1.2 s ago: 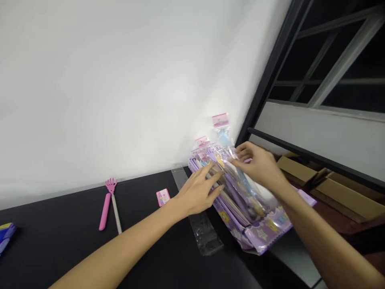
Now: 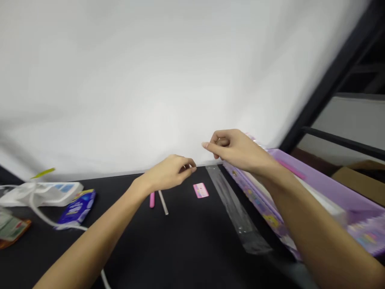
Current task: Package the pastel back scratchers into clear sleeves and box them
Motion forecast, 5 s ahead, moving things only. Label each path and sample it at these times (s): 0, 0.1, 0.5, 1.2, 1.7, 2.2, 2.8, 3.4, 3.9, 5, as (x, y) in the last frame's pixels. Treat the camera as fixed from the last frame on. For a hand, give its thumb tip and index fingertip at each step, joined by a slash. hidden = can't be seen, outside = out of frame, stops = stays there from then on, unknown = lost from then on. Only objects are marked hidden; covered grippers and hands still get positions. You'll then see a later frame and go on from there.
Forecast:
pink back scratcher handle: (152, 197) (152, 197) (152, 197) (142, 198) (147, 190) (152, 182) (154, 176) (158, 177) stops
pink claw on telescopic metal rod: (162, 199) (162, 199) (162, 199) (184, 161) (184, 160) (186, 160) (191, 158) (193, 157) (193, 160) (182, 162)
left hand: (195, 169)/(197, 174) (166, 171)/(168, 176) (148, 187)/(146, 190) (145, 197)/(154, 192) (156, 187)/(161, 183) (157, 184)/(161, 183) (160, 177)/(164, 182) (163, 176)/(166, 181) (166, 178)/(168, 185) (168, 178)/(167, 181)
right hand: (203, 145)/(215, 154) (179, 156)/(189, 161) (162, 189)/(165, 185) (169, 174)/(173, 171) (176, 145)/(177, 165) (179, 142)/(178, 163) (186, 139)/(182, 159) (184, 142)/(183, 158) (184, 152)/(193, 167) (187, 144)/(186, 158)

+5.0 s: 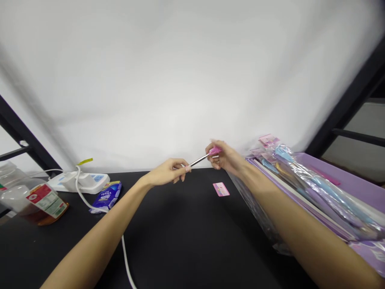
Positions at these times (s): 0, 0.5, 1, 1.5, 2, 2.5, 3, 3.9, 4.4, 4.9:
pink back scratcher handle: (182, 170) (181, 169) (179, 171) (181, 172) (186, 174) (175, 170) (166, 167) (105, 153) (79, 146) (114, 148)
pink claw on telescopic metal rod: (206, 157) (209, 169) (209, 170) (205, 170) (206, 170) (202, 168) (200, 167) (192, 164) (173, 161) (189, 159)
left hand: (194, 170)/(190, 175) (190, 172)/(190, 170) (190, 172)/(186, 178) (195, 173)/(186, 182) (196, 172)/(189, 185) (194, 172)/(192, 175) (190, 170)/(188, 169) (175, 162)/(173, 162) (167, 159)/(165, 161) (172, 158)/(171, 160)
right hand: (211, 140)/(209, 153) (206, 167)/(212, 178) (210, 173)/(215, 179) (206, 174)/(212, 179) (202, 175)/(210, 181) (200, 173)/(204, 179) (204, 171)/(209, 176) (201, 167)/(222, 175) (210, 167)/(222, 172) (209, 163)/(218, 168)

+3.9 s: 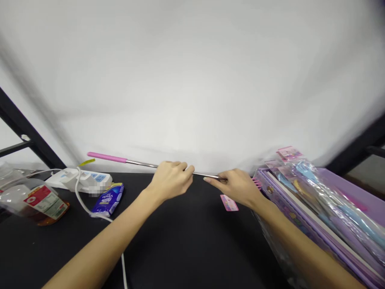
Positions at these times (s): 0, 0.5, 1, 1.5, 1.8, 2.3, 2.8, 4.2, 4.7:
pink back scratcher handle: (107, 157) (80, 148) (117, 152) (161, 167) (180, 175) (192, 182) (171, 169) (72, 152) (106, 160)
pink claw on telescopic metal rod: (200, 174) (179, 168) (197, 167) (218, 174) (220, 177) (219, 181) (212, 174) (180, 167) (195, 173)
left hand: (181, 169)/(180, 169) (172, 165)/(171, 167) (179, 165)/(177, 167) (172, 166)/(167, 169) (185, 175)/(180, 178) (199, 185)/(193, 191) (181, 172)/(181, 171) (170, 165)/(168, 166) (166, 169)/(161, 171)
right hand: (210, 178)/(232, 189) (219, 179)/(232, 185) (219, 173)/(229, 180) (224, 175)/(231, 182) (213, 177)/(218, 183) (204, 182)/(207, 185) (207, 174)/(212, 182) (230, 172)/(238, 181) (227, 173)/(233, 182)

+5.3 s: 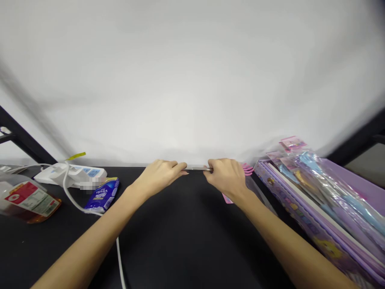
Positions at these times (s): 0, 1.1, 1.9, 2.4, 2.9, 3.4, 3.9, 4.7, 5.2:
pink back scratcher handle: hidden hidden (88, 152) (134, 153) (172, 162) (175, 170) (178, 173) (187, 171) (183, 173)
pink claw on telescopic metal rod: (208, 169) (205, 165) (194, 165) (206, 164) (212, 169) (208, 171) (208, 175) (215, 172) (209, 173)
clear plastic sleeve: (263, 199) (263, 199) (263, 199) (263, 199) (263, 199) (263, 199) (263, 199) (263, 199) (265, 223)
left hand: (182, 173)/(179, 168) (169, 162)/(172, 161) (145, 153)/(140, 157) (175, 162)/(171, 164) (182, 166)/(178, 167) (180, 172)/(182, 172) (183, 174)/(184, 176) (199, 175)/(198, 175) (194, 176)/(189, 179)
right hand: (211, 167)/(214, 171) (213, 164)/(224, 173) (228, 162)/(236, 172) (212, 166)/(215, 172) (213, 167)/(220, 173) (213, 179)/(211, 167) (250, 196)/(242, 189) (215, 141)/(206, 160) (244, 203)/(250, 193)

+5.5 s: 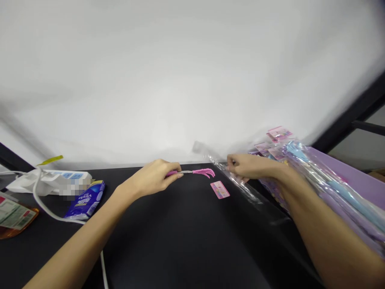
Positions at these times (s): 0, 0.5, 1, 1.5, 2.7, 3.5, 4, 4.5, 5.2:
pink back scratcher handle: (170, 173) (169, 181) (163, 176) (163, 176) (182, 168) (193, 168) (195, 170) (193, 175) (200, 196)
pink claw on telescopic metal rod: (198, 172) (197, 178) (190, 170) (191, 166) (203, 150) (215, 146) (216, 145) (212, 142) (201, 154)
clear plastic sleeve: (229, 172) (210, 139) (219, 128) (231, 125) (214, 142) (206, 158) (209, 157) (206, 154) (199, 179)
left hand: (182, 175)/(179, 179) (182, 183)/(175, 189) (177, 175)/(171, 182) (178, 174)/(171, 181) (186, 171)/(176, 171) (187, 181)/(187, 166) (184, 199)/(194, 168) (194, 188)/(188, 177) (189, 175)/(187, 175)
right hand: (228, 173)/(230, 172) (213, 136)/(213, 143) (206, 144)/(208, 146) (203, 150)/(204, 156) (192, 156)/(189, 166) (199, 150)/(197, 154) (200, 152)/(199, 155) (197, 158)/(197, 156) (193, 163)/(196, 170)

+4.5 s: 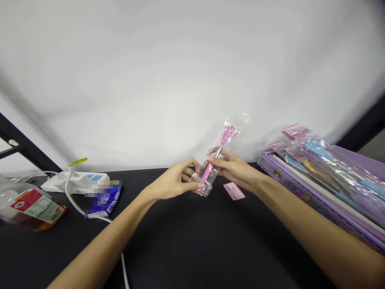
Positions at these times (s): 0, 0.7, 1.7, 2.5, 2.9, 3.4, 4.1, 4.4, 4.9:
pink back scratcher handle: (206, 175) (213, 196) (219, 265) (219, 265) (219, 265) (219, 265) (210, 271) stops
pink claw on telescopic metal rod: (224, 141) (213, 154) (207, 215) stops
clear plastic sleeve: (219, 153) (212, 179) (212, 235) (212, 235) (212, 235) (212, 235) (208, 238) stops
small pink label card: (234, 191) (234, 191) (232, 193) (205, 165) (207, 165) (209, 168) (210, 169) (209, 173) (206, 178)
left hand: (209, 187)/(201, 176) (202, 175)/(199, 176) (205, 190)/(203, 164) (210, 192)/(206, 161) (209, 192)/(204, 158) (209, 192)/(202, 158) (215, 193)/(212, 177) stops
right hand: (209, 158)/(209, 156) (206, 162)/(208, 170) (237, 202)/(234, 185) (209, 163)/(200, 161) (210, 163)/(196, 159) (209, 167)/(199, 163) (211, 170)/(207, 165) (211, 168)/(205, 172) (210, 169)/(210, 174)

